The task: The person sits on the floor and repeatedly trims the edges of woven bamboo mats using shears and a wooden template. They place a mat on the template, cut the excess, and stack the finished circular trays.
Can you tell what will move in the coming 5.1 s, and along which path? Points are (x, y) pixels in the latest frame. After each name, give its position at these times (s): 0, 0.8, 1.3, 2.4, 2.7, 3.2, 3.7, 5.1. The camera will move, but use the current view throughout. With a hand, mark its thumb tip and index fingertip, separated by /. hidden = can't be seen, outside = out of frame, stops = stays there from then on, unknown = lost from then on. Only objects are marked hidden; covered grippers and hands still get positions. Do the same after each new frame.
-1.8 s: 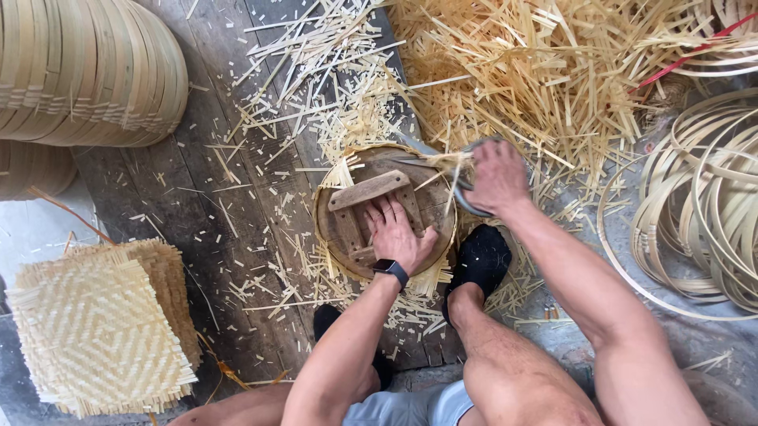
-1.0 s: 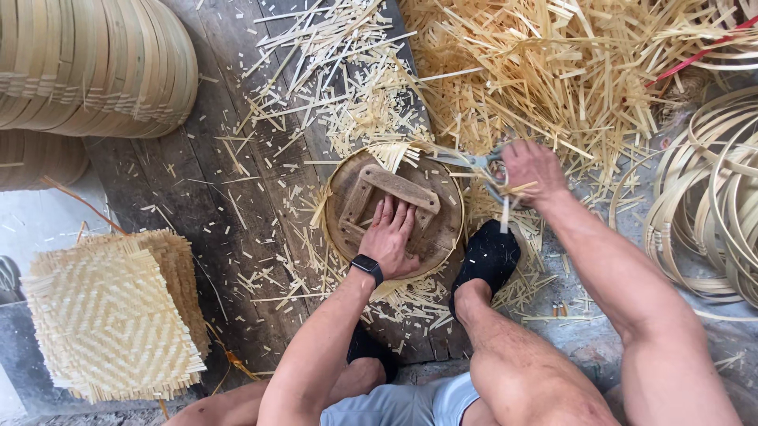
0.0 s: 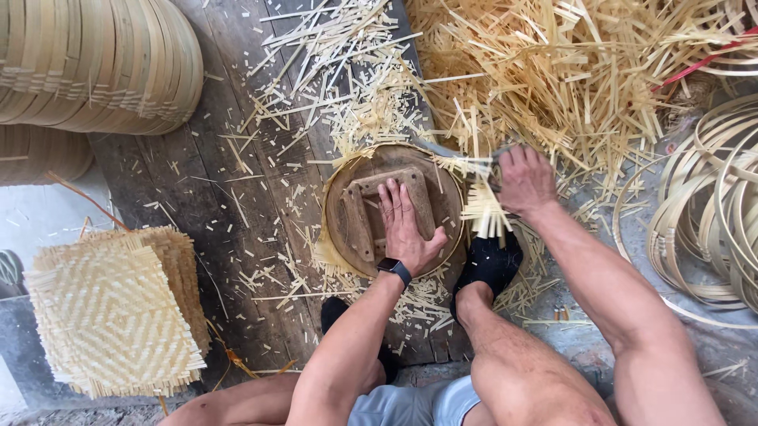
large metal shears: (474, 164) (473, 159) (486, 168) (462, 152) (480, 159) (481, 157) (483, 150) (535, 160)
left hand: (439, 228)/(399, 182) (424, 253)/(416, 196) (414, 237)/(396, 195) (429, 243)/(409, 195) (423, 266)/(417, 210) (410, 243)/(400, 209) (426, 231)/(396, 180) (431, 152)/(420, 147)
right hand: (490, 176)/(506, 160) (504, 161)/(508, 160) (500, 167)/(508, 164) (494, 167)/(497, 138) (501, 161)/(505, 153) (496, 160)/(510, 154) (493, 164)/(514, 157) (487, 183)/(498, 165)

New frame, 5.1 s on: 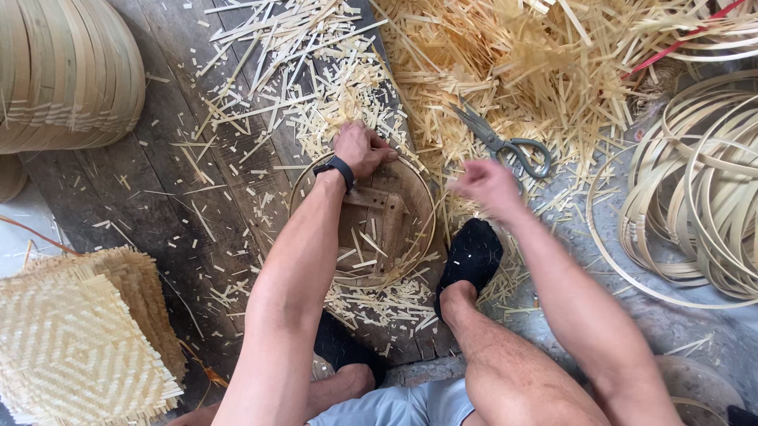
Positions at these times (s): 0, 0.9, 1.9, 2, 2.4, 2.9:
round wooden template: (370, 217) (358, 216) (369, 191) (366, 191) (360, 202) (415, 231)
round woven bamboo tray: (365, 218) (358, 217) (368, 193) (366, 193) (357, 208) (289, 197)
left hand: (396, 156)/(384, 151) (294, 191)/(291, 190) (347, 258)/(352, 262) (345, 258)/(349, 261) (328, 251)/(324, 255) (243, 246)/(241, 216)
right hand: (454, 186)/(464, 166) (423, 225)/(430, 223) (433, 209)/(439, 209) (431, 209)/(437, 210) (377, 220)/(381, 197) (461, 207)/(431, 188)

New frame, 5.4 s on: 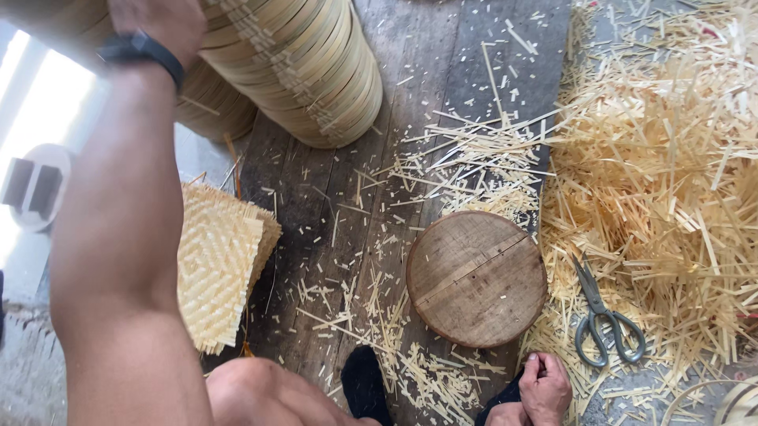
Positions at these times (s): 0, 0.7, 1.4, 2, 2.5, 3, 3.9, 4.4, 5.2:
square woven bamboo mat: (213, 270) (185, 258) (480, 298) (472, 278) (519, 299) (480, 281) stops
thin bamboo hoop: hidden hidden hidden hidden hidden hidden outside (633, 398) (505, 341)
left hand: (181, 5)/(179, 17) (214, 280)/(214, 283) (436, 373)/(441, 356) (404, 265)/(395, 261) (480, 355)/(478, 354) (412, 270)/(407, 262) (446, 259)/(423, 225) (482, 289)/(511, 289) (405, 253)/(400, 278)
right hand: (533, 356)/(535, 358) (535, 357)/(537, 359) (555, 333)/(544, 318) (502, 310)/(535, 291) (476, 322)/(484, 293) (470, 328)/(482, 293) outside outside (642, 322)/(638, 365)

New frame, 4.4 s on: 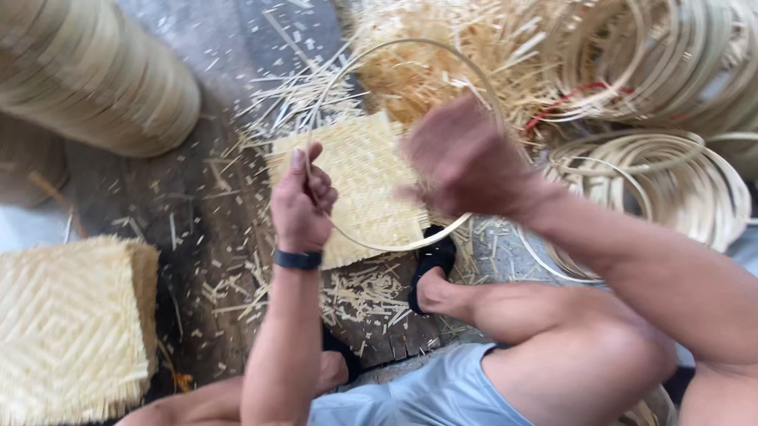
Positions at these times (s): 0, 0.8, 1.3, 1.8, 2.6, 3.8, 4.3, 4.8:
square woven bamboo mat: (353, 189) (353, 189) (353, 189) (353, 189) (353, 189) (353, 189) (342, 193) (342, 203)
thin bamboo hoop: (405, 144) (352, 197) (342, 186) (324, 182) (336, 190) (341, 187) (339, 189) (340, 199)
left hand: (291, 151)/(317, 143) (244, 189)/(252, 209) (243, 187)/(250, 203) (251, 202)/(253, 205) (280, 216)/(274, 215) (315, 138)/(311, 130) (314, 137)/(314, 145) (314, 144)/(309, 158)
right hand: (387, 194)/(411, 149) (412, 120)/(428, 150) (412, 121)/(424, 150) (388, 164)/(388, 154) (390, 171)/(394, 166) (330, 247)/(314, 222) (332, 134)/(332, 130) (360, 138)/(366, 162)

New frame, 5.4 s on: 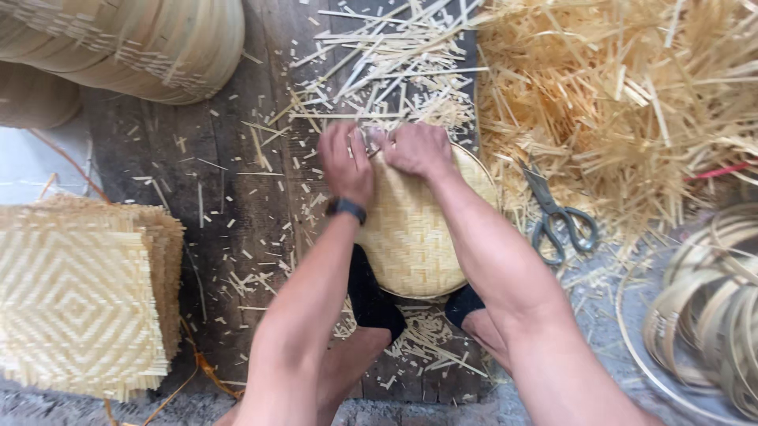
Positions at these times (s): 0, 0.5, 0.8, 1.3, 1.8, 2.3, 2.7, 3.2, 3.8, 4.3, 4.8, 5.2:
large metal shears: (553, 213) (553, 213) (553, 213) (553, 213) (553, 213) (553, 213) (553, 213) (539, 217) (532, 262) (522, 226) (524, 217) (513, 216)
round wooden template: hidden hidden hidden hidden (428, 192) (438, 237) (442, 249) (422, 251) (417, 231) (423, 229) (435, 231) (440, 233)
square woven bamboo mat: (420, 219) (418, 226) (411, 199) (418, 205) (428, 216) (437, 239) (440, 251) (421, 252) (416, 232) (422, 230) (434, 232) (439, 234)
thin bamboo hoop: (420, 219) (420, 226) (412, 202) (418, 206) (429, 208) (437, 239) (441, 252) (422, 252) (417, 232) (423, 230) (435, 232) (439, 234)
left hand: (362, 136)/(356, 128) (344, 171)/(353, 201) (333, 189)/(334, 193) (334, 197)/(341, 196) (307, 181)/(343, 175) (403, 223)/(361, 209) (412, 257)/(371, 219) (457, 240)/(409, 205) (461, 255)/(453, 207) (452, 269)/(464, 221) (450, 281)/(477, 242) (441, 287)/(476, 255)
right hand: (377, 132)/(396, 147) (375, 146)/(390, 134) (550, 203)/(565, 192) (514, 233)/(514, 227) (578, 196)/(542, 188) (469, 234)/(499, 200) (462, 240)/(475, 203) (540, 255)/(570, 240) (526, 280)/(547, 282) (532, 240)/(544, 240) (529, 232)/(555, 219) (526, 232)/(546, 220)

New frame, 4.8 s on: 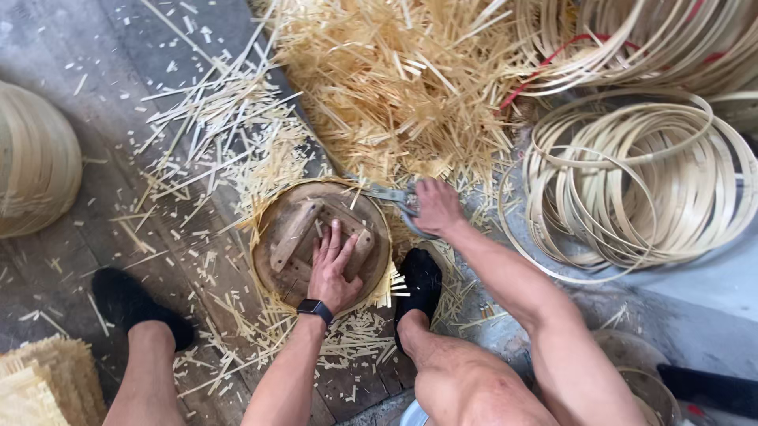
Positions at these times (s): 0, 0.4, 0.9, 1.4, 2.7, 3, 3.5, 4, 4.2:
large metal shears: (400, 198) (397, 200) (380, 195) (365, 197) (368, 196) (364, 196) (367, 196) (369, 203) (350, 203)
round wooden template: (321, 244) (324, 243) (314, 247) (309, 255) (305, 256) (299, 258) stops
square woven bamboo mat: (321, 245) (324, 244) (314, 247) (309, 255) (305, 256) (299, 258) stops
thin bamboo hoop: (321, 245) (324, 244) (314, 247) (309, 255) (305, 256) (299, 258) stops
left hand: (357, 277)/(357, 235) (351, 287)/(362, 245) (371, 256)/(323, 233) (356, 282)/(326, 239) (351, 261)/(298, 235) (342, 269)/(301, 231) (337, 287)/(317, 236) (330, 291)/(317, 242) (338, 238)/(290, 239)
right hand: (404, 206)/(420, 187) (407, 208)/(417, 191) (394, 210)/(404, 185) (387, 209)/(393, 189) (384, 201)/(400, 190) (385, 194)/(391, 189) (387, 194)/(393, 189) (382, 201)/(392, 195) (367, 205)/(376, 184)

